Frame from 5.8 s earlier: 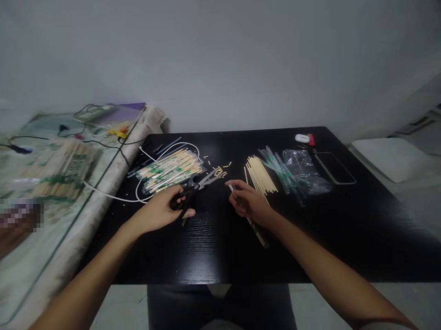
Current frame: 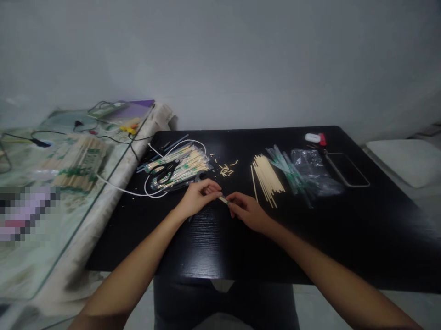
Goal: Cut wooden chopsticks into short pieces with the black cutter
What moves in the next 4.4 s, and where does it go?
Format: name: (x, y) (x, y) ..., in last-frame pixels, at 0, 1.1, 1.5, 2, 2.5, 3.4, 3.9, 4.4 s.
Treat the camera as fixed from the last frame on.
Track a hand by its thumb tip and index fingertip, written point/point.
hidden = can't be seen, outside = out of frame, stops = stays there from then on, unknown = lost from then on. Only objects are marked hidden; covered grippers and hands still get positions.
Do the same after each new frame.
black cutter: (195, 193) (195, 193) (195, 193) (195, 193) (195, 193) (195, 193) (193, 181) (210, 168)
clear and green chopstick wrapper: (246, 217) (287, 171) (290, 169) hidden hidden hidden hidden hidden
wooden chopstick: (238, 210) (211, 181) (218, 187) (224, 194) (238, 181) (242, 172) (248, 177) (247, 179)
wooden chopstick: (237, 212) (211, 183) (217, 190) (222, 196) (223, 212) (226, 216) stops
left hand: (222, 195)/(219, 190) (191, 166)/(188, 166) (201, 170)/(197, 171) (206, 174)/(202, 174) (213, 180)/(210, 177) (198, 212)/(186, 184) (184, 195)/(186, 189) (209, 181)/(209, 172)
right hand: (227, 205)/(224, 203) (278, 160)/(277, 163) (282, 167)/(282, 164) (231, 199)/(230, 195) (236, 189)/(239, 193) (229, 157)/(225, 149) (229, 158)/(226, 156) (225, 162)/(225, 163)

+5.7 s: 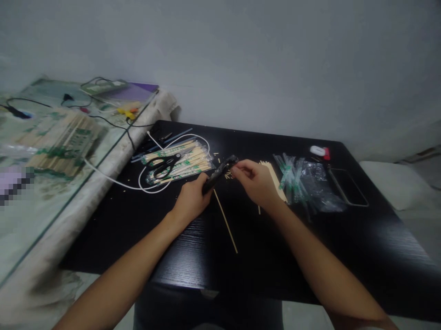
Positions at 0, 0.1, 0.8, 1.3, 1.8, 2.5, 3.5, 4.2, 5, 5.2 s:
black cutter: (218, 174) (218, 174) (219, 176) (220, 177) (220, 177) (220, 177) (218, 175) (219, 181) (224, 184) (226, 185)
left hand: (212, 186)/(209, 187) (211, 186)/(209, 186) (210, 188)/(212, 184) (211, 188)/(209, 187) (211, 187)/(211, 186) (211, 188)/(212, 186) (211, 185)/(211, 184) (215, 187)/(212, 186) (220, 186)/(205, 196) (220, 187)/(205, 196)
right hand: (232, 169)/(231, 171) (232, 169)/(232, 173) (230, 170)/(238, 185) (231, 169)/(236, 183) (231, 169)/(234, 183) (232, 170)/(229, 181) (229, 173)/(230, 169) (235, 177)/(228, 169) (237, 182)/(230, 178) (236, 183)/(230, 178)

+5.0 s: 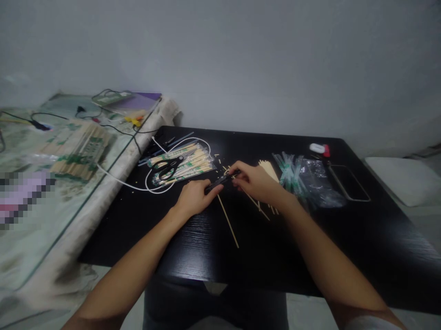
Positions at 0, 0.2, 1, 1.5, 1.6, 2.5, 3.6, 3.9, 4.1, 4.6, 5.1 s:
black cutter: (220, 181) (221, 181) (216, 177) (217, 181) (217, 180) (210, 172) (194, 163) (190, 160) (191, 161) (190, 160) (210, 157)
wooden chopstick: (247, 194) (247, 194) (253, 187) (253, 185) (253, 184) (256, 173) (228, 170) (222, 173) (226, 184) (227, 182) (230, 188)
trimmed wooden chopstick: (258, 193) (258, 193) (258, 193) (258, 193) (258, 193) (258, 193) (258, 193) (258, 193) (258, 193) (251, 187) (240, 190)
left hand: (221, 186)/(208, 195) (221, 186)/(208, 196) (218, 185)/(204, 188) (208, 189)/(207, 187) (209, 190)/(207, 186) (204, 182)/(199, 180) (212, 176)/(206, 180) (206, 178)/(203, 176) (206, 182)/(206, 180) (205, 181)/(207, 178) (221, 176)/(215, 178)
right hand: (236, 181)/(230, 177) (236, 181)/(230, 177) (230, 177)/(228, 174) (233, 175)/(231, 178) (232, 174)/(231, 178) (241, 169)/(240, 170) (246, 156)/(242, 158) (253, 176)/(253, 174) (259, 180)/(254, 177) (247, 181)/(245, 181) (229, 189)/(221, 192)

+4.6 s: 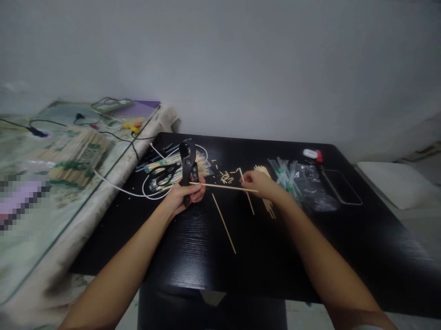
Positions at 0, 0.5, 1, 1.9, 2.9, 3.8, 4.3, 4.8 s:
black cutter: (187, 166) (207, 163) (236, 157) (228, 165) (215, 165) (215, 173) (212, 174) (205, 165)
wooden chopstick: (223, 187) (227, 192) (228, 187) (224, 188) (224, 181) (224, 182) (223, 181) (227, 178)
trimmed wooden chopstick: (247, 192) (235, 194) (232, 190) (226, 189) (227, 187) (226, 187) (224, 188) (248, 188)
left hand: (202, 186)/(204, 184) (217, 181)/(212, 183) (227, 173)/(227, 169) (226, 178)/(224, 179) (210, 177)/(212, 168) (197, 185)/(202, 169) (186, 184)/(198, 172) (194, 175)/(193, 165)
right hand: (244, 186)/(241, 186) (225, 194)/(218, 197) (225, 183)/(225, 186) (221, 188)/(220, 194) (220, 183)/(216, 188) (220, 181)/(215, 186) (219, 182)/(214, 185) (237, 181)/(236, 182)

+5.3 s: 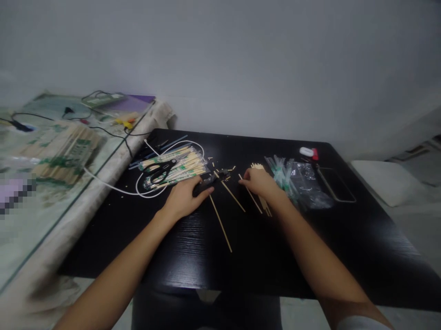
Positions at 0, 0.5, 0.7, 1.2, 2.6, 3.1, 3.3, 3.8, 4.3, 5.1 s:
black cutter: (209, 182) (207, 181) (207, 181) (204, 180) (207, 183) (202, 177) (202, 177) (199, 172) (193, 170) (206, 177)
wooden chopstick: (229, 192) (227, 191) (229, 191) (225, 190) (232, 195) (226, 205) (227, 203) (222, 211) (229, 192) (235, 187)
left hand: (211, 188)/(202, 189) (210, 187)/(200, 191) (210, 188)/(202, 190) (207, 186)/(199, 190) (208, 187)/(193, 195) (211, 185)/(207, 187) (209, 186)/(207, 189) (206, 182)/(202, 187) (200, 177)/(199, 183) (198, 186)/(196, 184)
right hand: (240, 181)/(244, 180) (326, 174)/(331, 171) (334, 184)/(336, 184) (220, 182)/(220, 173) (221, 172)/(221, 176) (211, 181)/(213, 184) (212, 181)/(213, 184) (226, 176)/(224, 172) (210, 183)/(204, 183) (214, 177)/(213, 177)

